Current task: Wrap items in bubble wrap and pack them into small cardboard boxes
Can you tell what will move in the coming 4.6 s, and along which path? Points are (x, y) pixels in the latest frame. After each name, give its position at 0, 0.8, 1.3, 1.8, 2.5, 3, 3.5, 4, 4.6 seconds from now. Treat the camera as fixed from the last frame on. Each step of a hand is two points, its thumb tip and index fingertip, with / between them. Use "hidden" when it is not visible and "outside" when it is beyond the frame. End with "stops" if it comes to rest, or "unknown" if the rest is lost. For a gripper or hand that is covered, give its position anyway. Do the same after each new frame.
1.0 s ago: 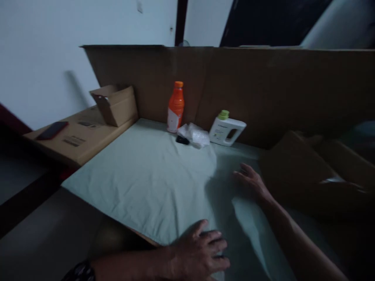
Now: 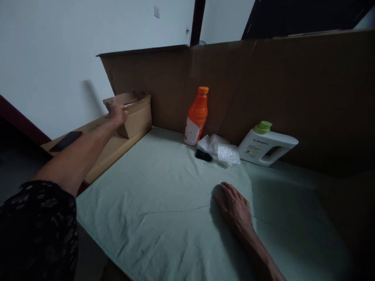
small cardboard box with snack packets: (131, 114) (181, 193) (177, 175) (175, 174) (175, 172) (204, 187) (218, 188) (216, 196) (216, 196)
bubble wrap sheet: (228, 154) (228, 154) (228, 154) (252, 169) (284, 252) outside stops
left hand: (128, 106)/(127, 109) (142, 225)/(140, 188) (165, 200)/(158, 185) (165, 199)/(158, 185) (164, 201)/(158, 184) (171, 203)/(171, 188) (180, 198)/(179, 186) outside outside
right hand: (217, 195)/(218, 186) (235, 213)/(224, 202) (238, 182)/(230, 181) (270, 174)/(270, 180) (281, 279)/(279, 250) (239, 235)/(234, 217) (242, 235)/(244, 209) outside outside

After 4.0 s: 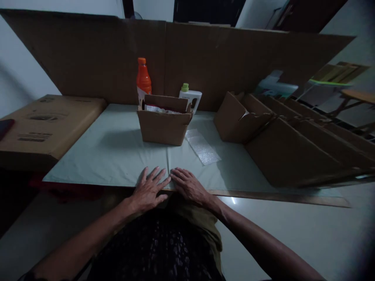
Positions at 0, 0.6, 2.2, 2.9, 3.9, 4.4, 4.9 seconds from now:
bubble wrap sheet: (202, 147) (202, 147) (202, 147) (202, 147) (194, 163) (171, 173) (167, 168)
left hand: (165, 194)/(171, 178) (152, 194)/(156, 185) (141, 193)/(140, 191) (154, 133)/(149, 128) (160, 183)/(163, 173) (161, 205)/(167, 182) (158, 181)/(158, 167)
right hand: (175, 186)/(168, 176) (182, 199)/(174, 189) (233, 198)/(235, 203) (182, 138)/(181, 129) (197, 188)/(197, 172) (183, 194)/(176, 190) (181, 183)/(180, 172)

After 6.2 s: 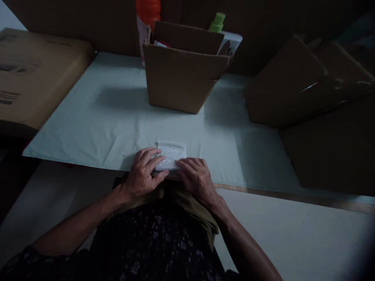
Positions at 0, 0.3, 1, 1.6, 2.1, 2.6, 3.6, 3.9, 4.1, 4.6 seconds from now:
small cardboard box with snack packets: (183, 70) (183, 70) (183, 70) (183, 70) (192, 66) (183, 109) (180, 104) (180, 104) (184, 115) (251, 119)
bubble wrap sheet: (171, 157) (168, 163) (167, 166) (178, 182) (186, 178) (311, 88) (173, 123) stops
left hand: (166, 169)/(166, 159) (160, 161)/(161, 157) (167, 162)/(169, 150) (174, 173)/(180, 171) (169, 62)/(175, 46) (146, 127)/(164, 126) (112, 140)/(78, 91) (143, 147)/(134, 129) (145, 146)/(136, 136) (178, 146)/(172, 133)
right hand: (179, 170)/(174, 164) (176, 162)/(176, 157) (175, 161)/(180, 160) (183, 179)/(180, 169) (196, 176)/(191, 177) (308, 108)/(301, 105) (293, 85)/(288, 89) (212, 166)/(222, 138) (194, 155)/(202, 134) (231, 167)/(234, 161)

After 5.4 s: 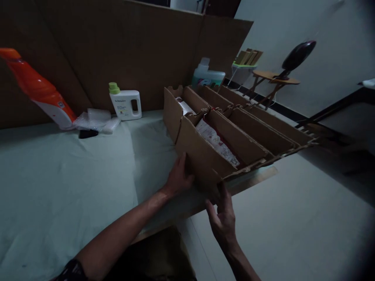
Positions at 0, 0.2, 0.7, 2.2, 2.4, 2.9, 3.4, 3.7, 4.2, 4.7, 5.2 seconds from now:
small cardboard box with snack packets: (218, 152) (217, 151) (208, 149) stops
left hand: (192, 177)/(185, 152) (191, 182)/(188, 160) (157, 240)/(165, 216) (59, 200)/(56, 183) outside outside (65, 188)/(63, 176) outside (99, 172)/(95, 160) (119, 174)/(118, 163) (120, 174)/(119, 163)
right hand: (208, 198)/(222, 180) (208, 199)/(220, 181) (166, 195)/(162, 182) (107, 241)/(79, 234) (106, 241)/(79, 234) (116, 245)/(86, 234) (116, 245)/(88, 233) (118, 239)/(84, 233) (103, 264)/(86, 235) (133, 266)/(122, 258) (208, 145)/(205, 146)

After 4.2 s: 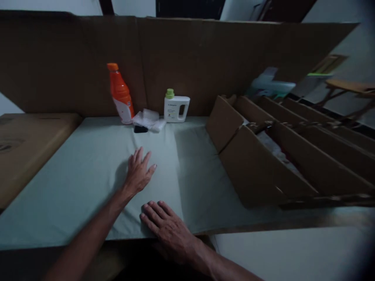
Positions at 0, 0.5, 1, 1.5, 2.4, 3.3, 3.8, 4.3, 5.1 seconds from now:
bubble wrap sheet: hidden hidden hidden (227, 123) (156, 115) stops
left hand: (151, 165)/(147, 154) (164, 172)/(163, 161) (165, 171)/(163, 161) stops
right hand: (151, 247)/(140, 216) (187, 262)/(174, 250) (273, 166)/(265, 165) (229, 125)/(232, 125) (237, 116)/(240, 117) (248, 128)/(247, 129) (250, 128)/(250, 130) unknown

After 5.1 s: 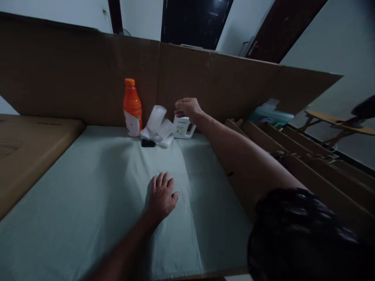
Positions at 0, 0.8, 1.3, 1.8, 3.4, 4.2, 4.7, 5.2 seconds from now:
crumpled bubble wrap: hidden hidden hidden hidden (199, 182) (189, 176) (178, 172) (179, 132)
left hand: (175, 191)/(173, 179) (172, 194)/(168, 183) (178, 197)/(172, 185) (195, 199)/(190, 188) (202, 188)/(198, 184) (192, 179)/(189, 176) (186, 174)/(174, 165) (187, 175)/(175, 166)
right hand: (176, 108)/(176, 108) outside/(374, 213) (325, 204)/(309, 195) unknown

